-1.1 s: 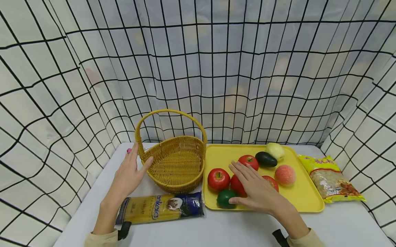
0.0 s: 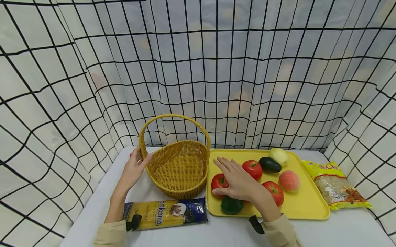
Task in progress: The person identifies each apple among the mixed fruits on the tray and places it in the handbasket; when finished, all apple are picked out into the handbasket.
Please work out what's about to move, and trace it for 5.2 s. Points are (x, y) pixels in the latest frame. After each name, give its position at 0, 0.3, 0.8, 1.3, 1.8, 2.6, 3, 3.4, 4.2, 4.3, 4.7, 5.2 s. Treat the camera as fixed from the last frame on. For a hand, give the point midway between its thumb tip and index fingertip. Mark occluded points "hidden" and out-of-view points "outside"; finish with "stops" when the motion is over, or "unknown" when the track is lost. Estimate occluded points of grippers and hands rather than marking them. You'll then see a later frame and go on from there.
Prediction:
red apple: (220, 184) (220, 184) (220, 184) (220, 185) (219, 181) (211, 176) (197, 172) (175, 170) (171, 172) (171, 173) (170, 174) (173, 172)
right hand: (206, 175) (203, 177) (206, 179) (209, 183) (207, 179) (199, 175) (185, 170) (164, 168) (159, 169) (160, 170) (159, 171) (173, 169)

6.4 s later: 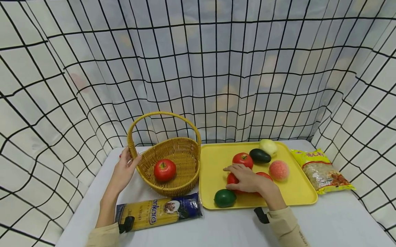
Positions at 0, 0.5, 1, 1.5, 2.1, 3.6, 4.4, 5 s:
red apple: (235, 182) (235, 181) (235, 182) (235, 181) (230, 173) (172, 175) (164, 176) (166, 180)
right hand: (218, 178) (219, 181) (222, 183) (223, 184) (217, 174) (160, 176) (151, 176) (153, 181)

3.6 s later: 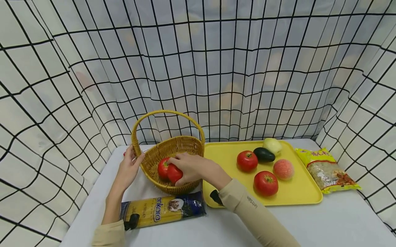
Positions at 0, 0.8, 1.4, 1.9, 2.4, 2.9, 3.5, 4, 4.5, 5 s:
right hand: (164, 174) (155, 174) (157, 180) (158, 178) (158, 178) (158, 178) (188, 171) (210, 167) (226, 157) (231, 158)

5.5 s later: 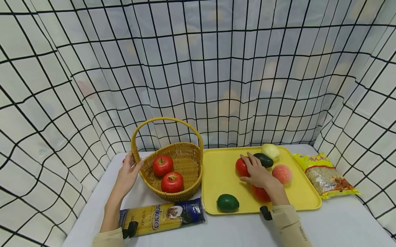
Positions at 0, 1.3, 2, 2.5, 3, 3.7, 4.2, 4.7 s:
red apple: (243, 167) (243, 170) (238, 170) (224, 169) (195, 171) (181, 169) (183, 175) (184, 178)
right hand: (232, 166) (232, 168) (227, 169) (212, 169) (185, 170) (171, 168) (173, 173) (174, 176)

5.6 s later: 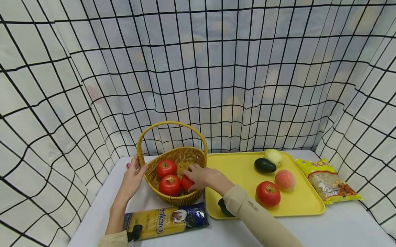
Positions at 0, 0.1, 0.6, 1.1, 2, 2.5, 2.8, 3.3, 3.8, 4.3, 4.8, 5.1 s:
red apple: (268, 194) (268, 194) (268, 194) (268, 194) (268, 194) (267, 193) (267, 193) (254, 184) (226, 184) (193, 179) (177, 162) (178, 163)
right hand: (177, 182) (177, 181) (203, 176) (239, 174) (248, 187) (251, 190) (250, 190) (239, 184) (212, 185) (180, 178) (164, 162) (165, 159)

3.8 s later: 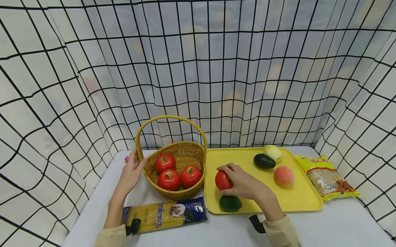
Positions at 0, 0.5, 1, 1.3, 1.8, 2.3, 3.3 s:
red apple: (225, 180) (191, 176) (175, 158) (177, 159) (179, 161) stops
right hand: (211, 180) (179, 173) (163, 157) (164, 154) (169, 157) stops

